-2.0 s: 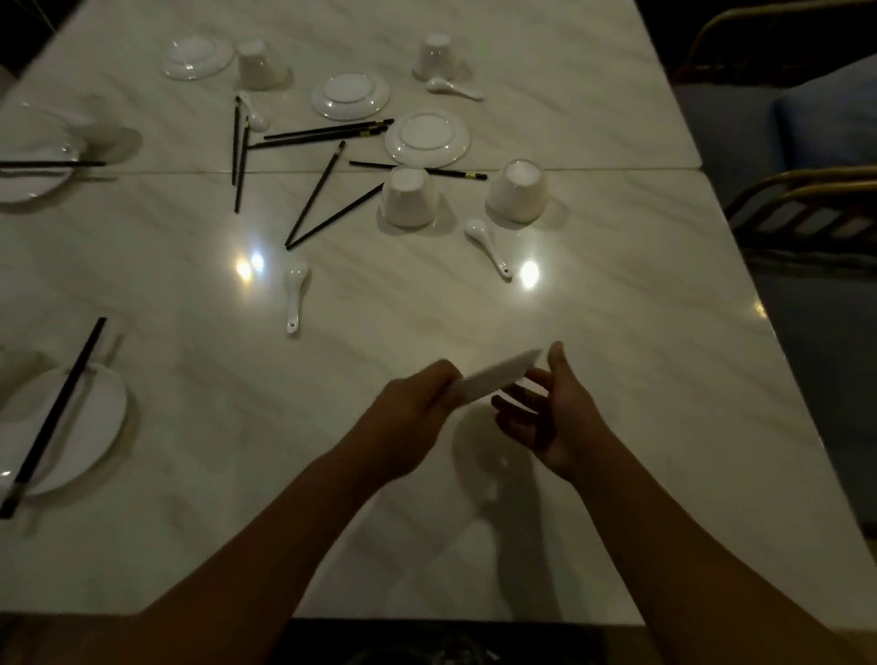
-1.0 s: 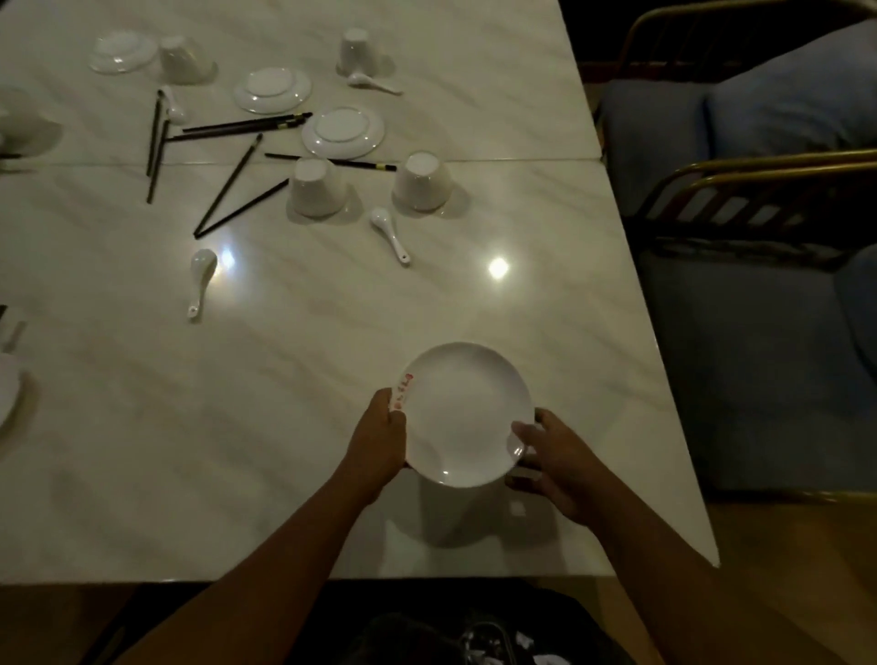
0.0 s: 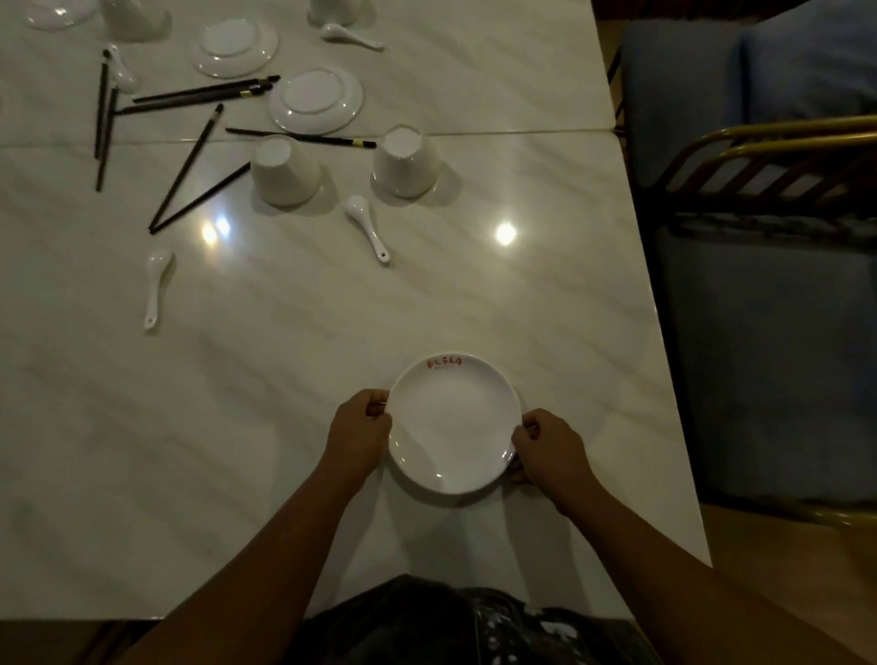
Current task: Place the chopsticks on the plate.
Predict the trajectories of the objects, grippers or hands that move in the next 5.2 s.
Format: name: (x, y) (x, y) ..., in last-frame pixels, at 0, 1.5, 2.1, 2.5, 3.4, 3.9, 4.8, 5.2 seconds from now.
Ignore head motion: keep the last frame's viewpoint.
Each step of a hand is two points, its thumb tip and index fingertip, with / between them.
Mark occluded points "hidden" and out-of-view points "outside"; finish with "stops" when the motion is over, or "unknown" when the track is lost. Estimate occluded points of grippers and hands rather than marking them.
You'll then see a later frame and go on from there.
white plate with red lettering: (454, 422) (471, 432) stops
small white bowl: (284, 171) (278, 169) (271, 209) (320, 342) (354, 357) stops
white ceramic spoon: (156, 287) (156, 287) (156, 287) (156, 287) (156, 287) (156, 287) (250, 292) (333, 373)
left hand: (384, 421)/(392, 400) (266, 257)/(262, 239) (242, 274)/(250, 265) (259, 316)/(284, 315) (307, 320)/(323, 337) (203, 306)/(205, 298) (236, 293)/(246, 296) (318, 369)/(325, 378)
right hand: (518, 432)/(516, 433) (252, 179)/(266, 119) (228, 189)/(272, 168) (335, 297)/(309, 329) (407, 346)/(413, 312) (328, 262)/(330, 258) (345, 280)/(349, 280) (404, 318)/(405, 317)

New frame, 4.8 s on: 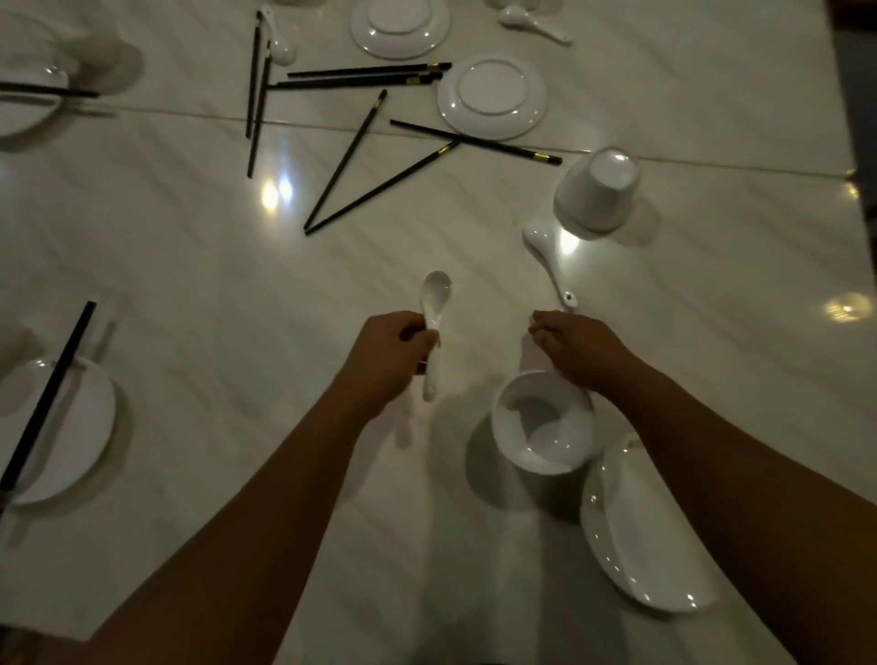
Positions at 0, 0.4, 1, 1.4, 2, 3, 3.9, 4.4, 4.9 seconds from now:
white ceramic spoon: (433, 329) (535, 449) (544, 443) (540, 448) stops
black chopstick with gold band: (345, 159) (345, 159) (345, 159) (345, 159) (345, 159) (352, 185) (509, 329) (642, 511) (626, 488)
black chopstick with gold band: (382, 186) (382, 186) (382, 186) (382, 186) (382, 186) (391, 236) (605, 330) (685, 506) (648, 494)
left hand: (430, 335)/(439, 338) (535, 450)/(540, 460) (537, 445)/(533, 438) (529, 428)/(522, 425) (354, 259)/(356, 258) (330, 138)/(341, 136) (510, 369)/(513, 381) (676, 563)/(661, 565) (657, 534)/(648, 538)
right hand: (538, 328)/(532, 324) (604, 384)/(594, 378) (622, 402)/(609, 396) (619, 389)/(606, 390) (435, 239)/(428, 236) (437, 199)/(426, 195) (605, 380)/(598, 377) (713, 563)/(710, 568) (680, 550)/(688, 564)

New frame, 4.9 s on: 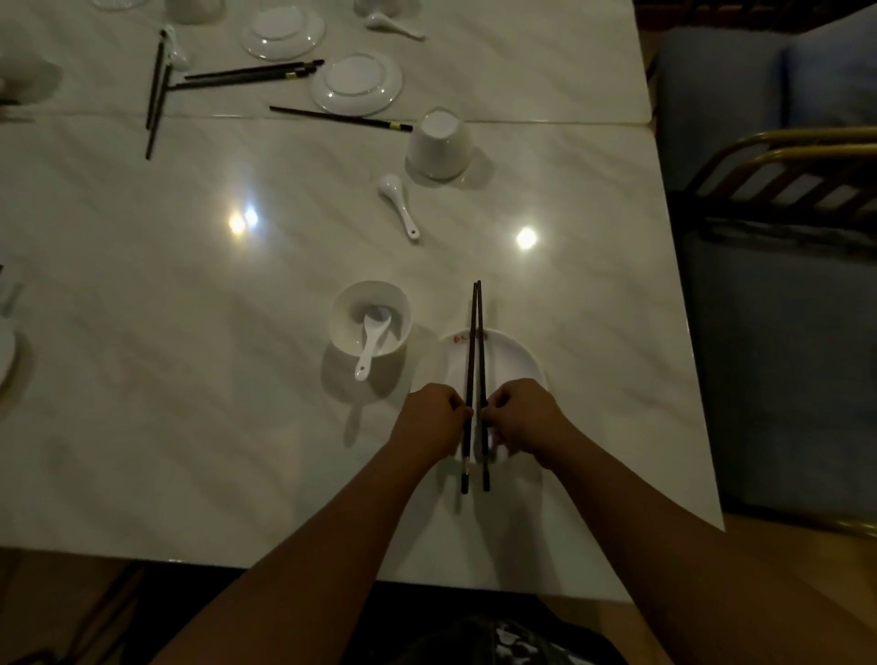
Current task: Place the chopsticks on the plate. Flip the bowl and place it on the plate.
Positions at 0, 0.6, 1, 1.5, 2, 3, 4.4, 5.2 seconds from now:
left hand: (469, 403)/(466, 411) (471, 403)/(464, 400) (492, 443)/(491, 426) (756, 479)/(731, 454) outside/(861, 421) (766, 139)/(744, 141) (545, 189)/(519, 194) (462, 106)/(440, 113)
right hand: (485, 413)/(485, 419) (482, 411)/(482, 404) (559, 443)/(565, 418) (787, 483)/(764, 466) outside (781, 143)/(764, 145) (545, 173)/(532, 172) (483, 90)/(470, 92)

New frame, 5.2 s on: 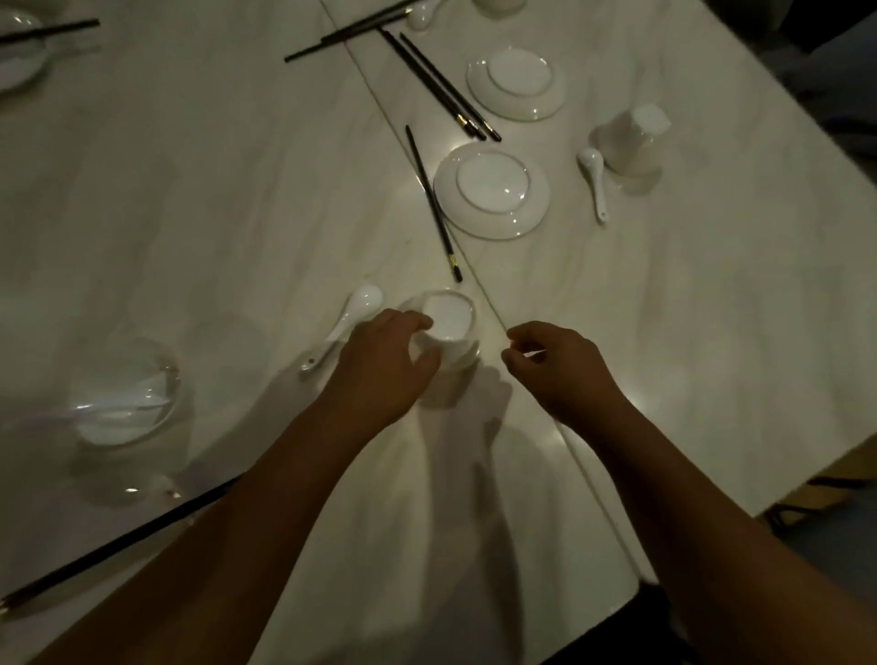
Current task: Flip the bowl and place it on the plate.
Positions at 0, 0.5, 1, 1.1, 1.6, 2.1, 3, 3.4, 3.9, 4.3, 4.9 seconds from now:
white plate with red lettering: (492, 189) (492, 189) (491, 194) (494, 196) (564, 191) (623, 340) (598, 412) (577, 399) stops
small white bowl: (444, 329) (444, 329) (444, 329) (444, 329) (444, 329) (444, 329) (444, 329) (444, 329) (444, 329) (439, 322) (461, 316)
left hand: (439, 344)/(430, 318) (485, 183)/(466, 164) (491, 136)/(455, 142) (488, 130)/(457, 143) (580, 135)/(574, 152) (628, 383)/(638, 376) (553, 445)/(548, 419) (529, 426)/(521, 398) (526, 423)/(516, 401) (481, 316)/(443, 273) (454, 286)/(444, 277)
right hand: (503, 351)/(505, 331) (513, 229)/(539, 173) (511, 222)/(537, 173) (514, 228)/(543, 172) (612, 189)/(605, 177) (679, 322)/(656, 317) (650, 370)/(622, 363) (635, 353)/(612, 347) (630, 353)/(618, 347) (537, 304)/(524, 288) (528, 256)/(500, 275)

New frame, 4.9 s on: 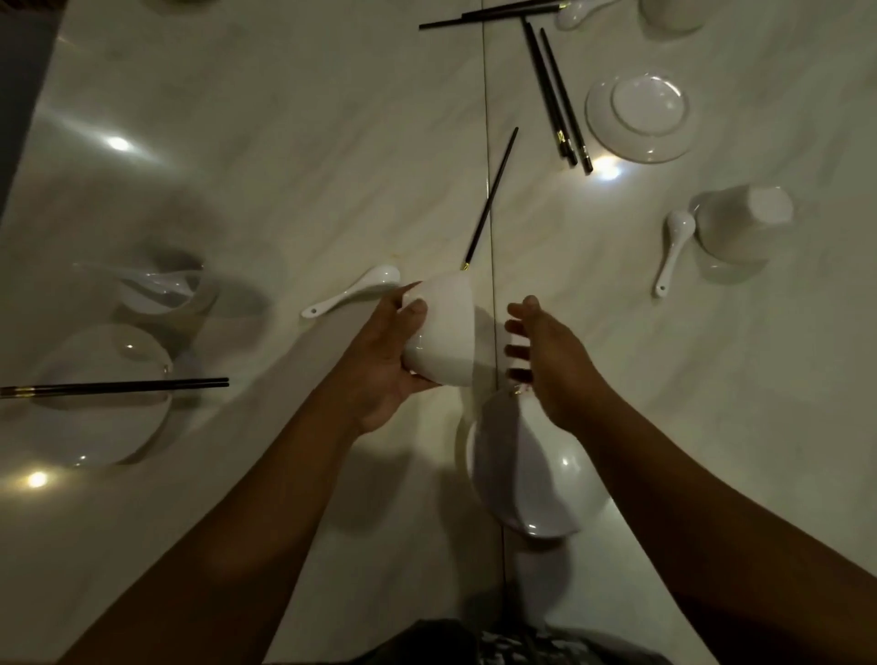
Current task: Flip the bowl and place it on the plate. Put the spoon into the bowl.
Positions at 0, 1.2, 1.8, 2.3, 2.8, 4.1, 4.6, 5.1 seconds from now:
small white bowl: (440, 329) (442, 375) stops
black chopstick with gold band: (491, 199) (491, 199) (494, 205) (612, 195) (641, 179) (590, 381) (543, 469) (546, 455)
black chopstick with gold band: (544, 88) (544, 88) (544, 88) (544, 88) (548, 90) (521, 355) (528, 461) (539, 453)
left hand: (423, 301)/(433, 288) (373, 356)/(383, 350) (381, 320)/(386, 311) (509, 215)/(512, 211) (547, 145)/(559, 124) (526, 417)/(531, 427) (532, 517)/(532, 513) (549, 511)/(549, 516)
right hand: (529, 300)/(504, 307) (490, 304)/(474, 320) (485, 227)/(502, 203) (607, 219)/(596, 217) (640, 189)/(625, 194) (589, 404)/(575, 402) (548, 483)/(543, 478) (551, 468)/(550, 463)

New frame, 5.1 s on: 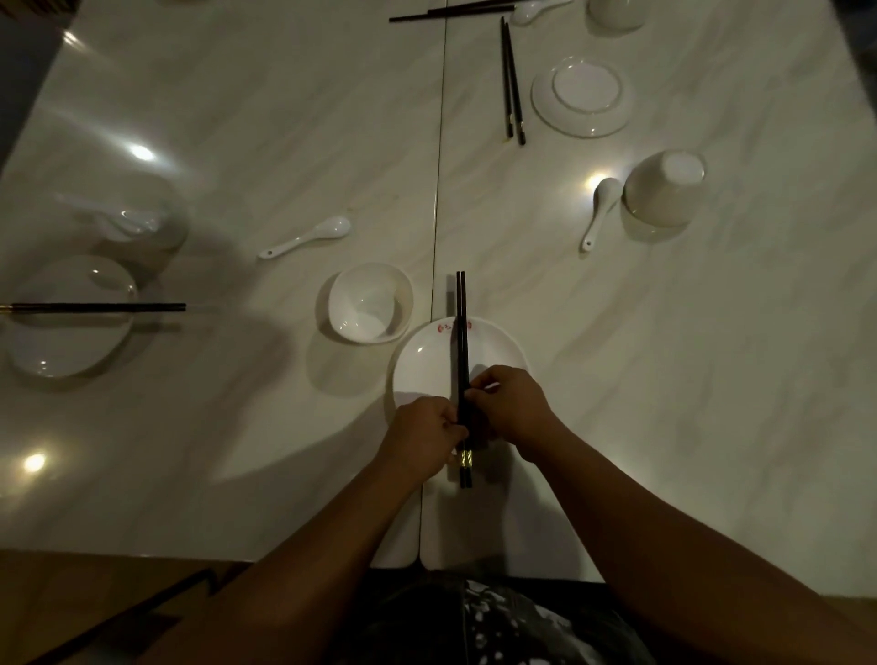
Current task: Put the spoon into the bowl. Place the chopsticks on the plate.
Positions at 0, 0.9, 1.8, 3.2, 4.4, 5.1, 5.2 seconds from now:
white ceramic spoon: (307, 239) (304, 229) (329, 292) (395, 320) hidden hidden hidden
left hand: (463, 428)/(461, 431) (300, 234)/(304, 224) (319, 314)/(339, 296) (567, 307)/(560, 261) (593, 125)/(569, 105) (640, 107)/(627, 97) (677, 105)/(660, 96)
right hand: (467, 390)/(469, 388) (394, 211)/(393, 203) (422, 253)/(422, 244) (631, 325)/(630, 303) (664, 129)/(661, 114) (714, 136)/(704, 147) (732, 154)/(718, 164)

